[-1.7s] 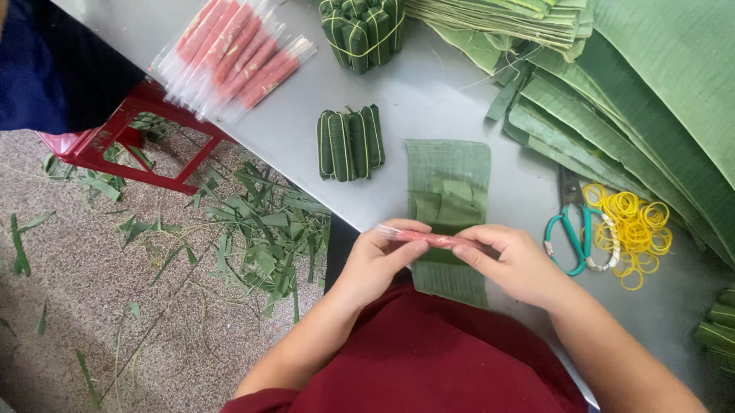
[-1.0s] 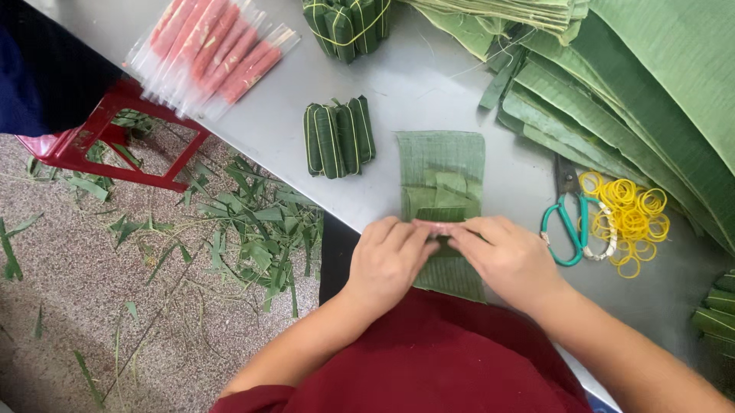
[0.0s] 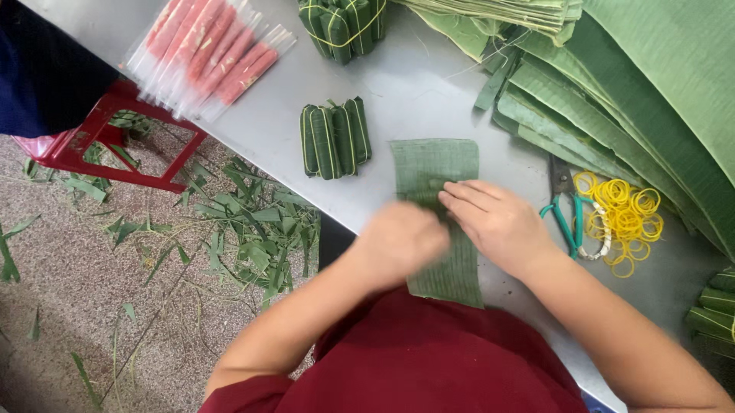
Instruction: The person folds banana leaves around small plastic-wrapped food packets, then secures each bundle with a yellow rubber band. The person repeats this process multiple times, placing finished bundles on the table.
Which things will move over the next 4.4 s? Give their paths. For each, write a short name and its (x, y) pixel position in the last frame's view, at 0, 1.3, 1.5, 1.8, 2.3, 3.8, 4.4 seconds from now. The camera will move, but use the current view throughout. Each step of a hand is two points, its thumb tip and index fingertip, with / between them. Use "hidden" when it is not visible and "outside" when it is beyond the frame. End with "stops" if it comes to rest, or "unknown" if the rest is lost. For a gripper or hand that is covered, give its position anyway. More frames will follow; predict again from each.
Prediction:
banana leaf wrapper: (438, 218) (441, 190) (442, 185) (438, 176) (433, 154) (452, 252) (454, 278)
left hand: (436, 248)/(437, 236) (429, 240)/(430, 223) (433, 222)/(432, 207) (426, 217)/(421, 201) (427, 182)/(425, 155) (441, 300)/(442, 197) (432, 277)/(464, 237)
right hand: (452, 216)/(444, 196) (451, 244)/(449, 222) (453, 237)/(450, 213) (449, 217)/(450, 194) (444, 183)/(441, 157) (456, 292)/(454, 232) (438, 284)/(431, 269)

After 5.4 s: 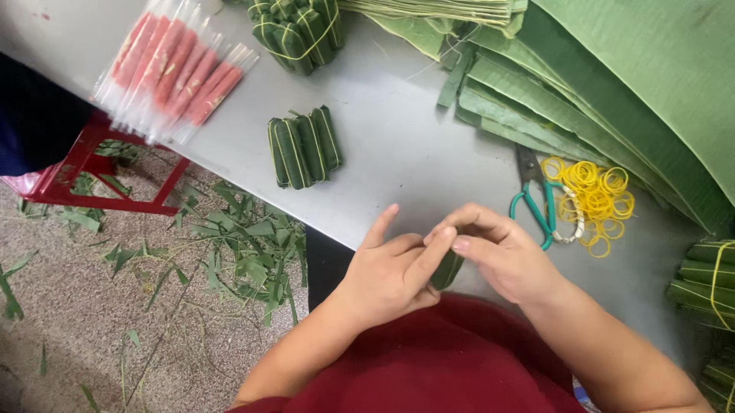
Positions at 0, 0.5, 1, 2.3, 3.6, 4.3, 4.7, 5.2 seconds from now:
banana leaf wrapper: (447, 267) (454, 256) (452, 260) (384, 273) (399, 257) (373, 285) (250, 161) (239, 157)
yellow rubber band: hidden hidden (549, 169) (449, 225) (451, 268) (393, 276) hidden hidden
large light green banana leaf: (655, 69) (655, 69) (655, 69) (655, 69) (655, 69) (655, 69) (652, 50) (498, 92)
left hand: (434, 283)/(450, 224) (458, 289)/(444, 218) (453, 300)/(443, 214) (409, 310)/(419, 214) (445, 291)/(392, 205) (388, 319)/(380, 224) (260, 199)/(246, 160) (341, 188)/(350, 142)
right hand: (460, 241)/(447, 233) (511, 206)/(502, 195) (561, 180)/(558, 173) (459, 221)/(448, 226) (445, 279)/(418, 256) (436, 221)/(429, 229) (591, 38)/(597, 13) (479, 200)/(460, 185)

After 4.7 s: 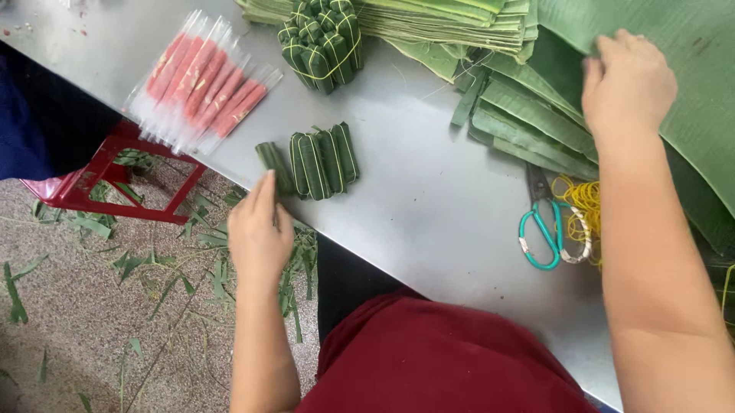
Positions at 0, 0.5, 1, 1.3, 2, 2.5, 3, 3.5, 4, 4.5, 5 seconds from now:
large light green banana leaf: (660, 75) (520, 109) (484, 143) (536, 126) (449, 189) (499, 151) (401, 194) (290, 182) (366, 168) (319, 170) (394, 206)
thin banana leaf strip: hidden hidden (309, 167) (370, 215) hidden hidden hidden hidden hidden hidden hidden
left hand: (277, 204)/(267, 167) (362, 195)/(371, 152) (336, 174)/(342, 154) (268, 194)/(291, 181) (342, 207)/(349, 189) (246, 192)/(263, 172) (357, 202)/(352, 177) (258, 184)/(281, 165) (336, 242)/(349, 213) (303, 197)/(303, 178) (370, 228)/(366, 206)
right hand: (600, 61)/(607, 38) (493, 211)/(475, 196) (480, 215)/(463, 210) (556, 189)/(540, 170) (452, 247)/(445, 230) (568, 231)/(563, 264) (471, 234)/(451, 213) (577, 252)/(558, 288) (428, 263)/(420, 289) (568, 196)/(537, 203) (479, 245)/(459, 229)

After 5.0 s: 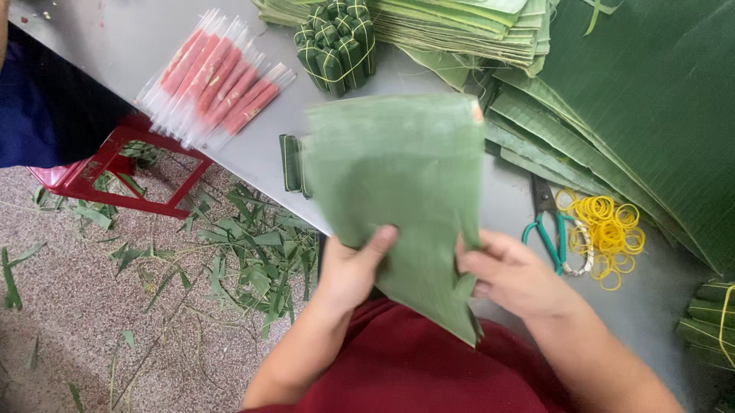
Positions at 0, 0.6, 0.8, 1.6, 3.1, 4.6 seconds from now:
large light green banana leaf: (402, 206) (125, 357) (142, 315) (412, 192) (354, 201) (405, 192)
large dark green banana leaf: (649, 103) (649, 103) (649, 103) hidden (557, 112) (470, 172)
left hand: (376, 229)/(373, 207) (43, 345)/(34, 300) (123, 288)/(148, 245) (391, 201)/(400, 188) (342, 170)/(372, 150) (407, 200)/(412, 180)
right hand: (482, 251)/(463, 234) (426, 262)/(423, 219) (553, 103)/(588, 69) unknown

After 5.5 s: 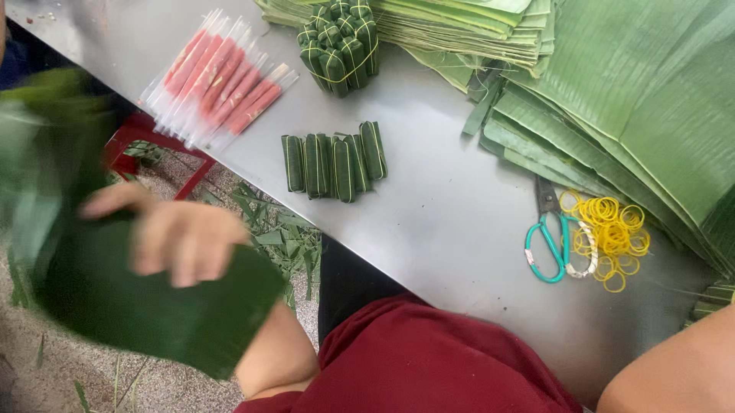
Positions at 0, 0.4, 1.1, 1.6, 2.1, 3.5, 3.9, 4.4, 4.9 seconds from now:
large light green banana leaf: (132, 264) (459, 223) (440, 216) stops
small banana leaf lining pieces: hidden hidden (209, 223) (454, 224) (419, 217) (457, 262) (439, 275) (429, 261) (437, 213)
plastic-wrapped pink meat packet: hidden hidden hidden hidden hidden (248, 112) (248, 112) (248, 112) (258, 98)
left hand: (156, 242)/(148, 194) (441, 211)/(398, 151) (244, 202)/(257, 188) (475, 237)/(468, 231) (422, 209)/(438, 202) (450, 267)/(465, 248) (439, 250)/(443, 215) (429, 267)/(393, 190) (264, 119)/(250, 103)

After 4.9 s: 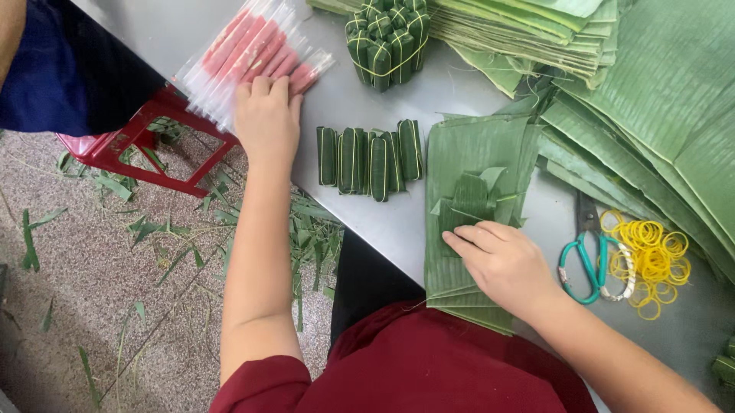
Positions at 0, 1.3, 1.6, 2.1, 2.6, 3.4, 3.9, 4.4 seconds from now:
small banana leaf lining pieces: (473, 209) (475, 208) (472, 210) (479, 211) (479, 211) (478, 198) (478, 196) (466, 230)
plastic-wrapped pink meat packet: (294, 76) (292, 91) (415, 229) (465, 231) (459, 236) (472, 218) hidden hidden
left hand: (297, 98)/(284, 81) (294, 109)/(287, 110) (409, 227)/(403, 223) (458, 232)/(457, 211) (435, 232)/(442, 228) (453, 236)/(462, 214) (465, 218)/(459, 205) (460, 299)/(460, 278)
right hand: (468, 255)/(447, 235) (464, 257)/(446, 235) (465, 256)/(462, 234) (479, 243)/(463, 232) (494, 248)/(484, 255) (480, 236)/(478, 217) (485, 226)/(483, 207) (485, 251)/(476, 226)

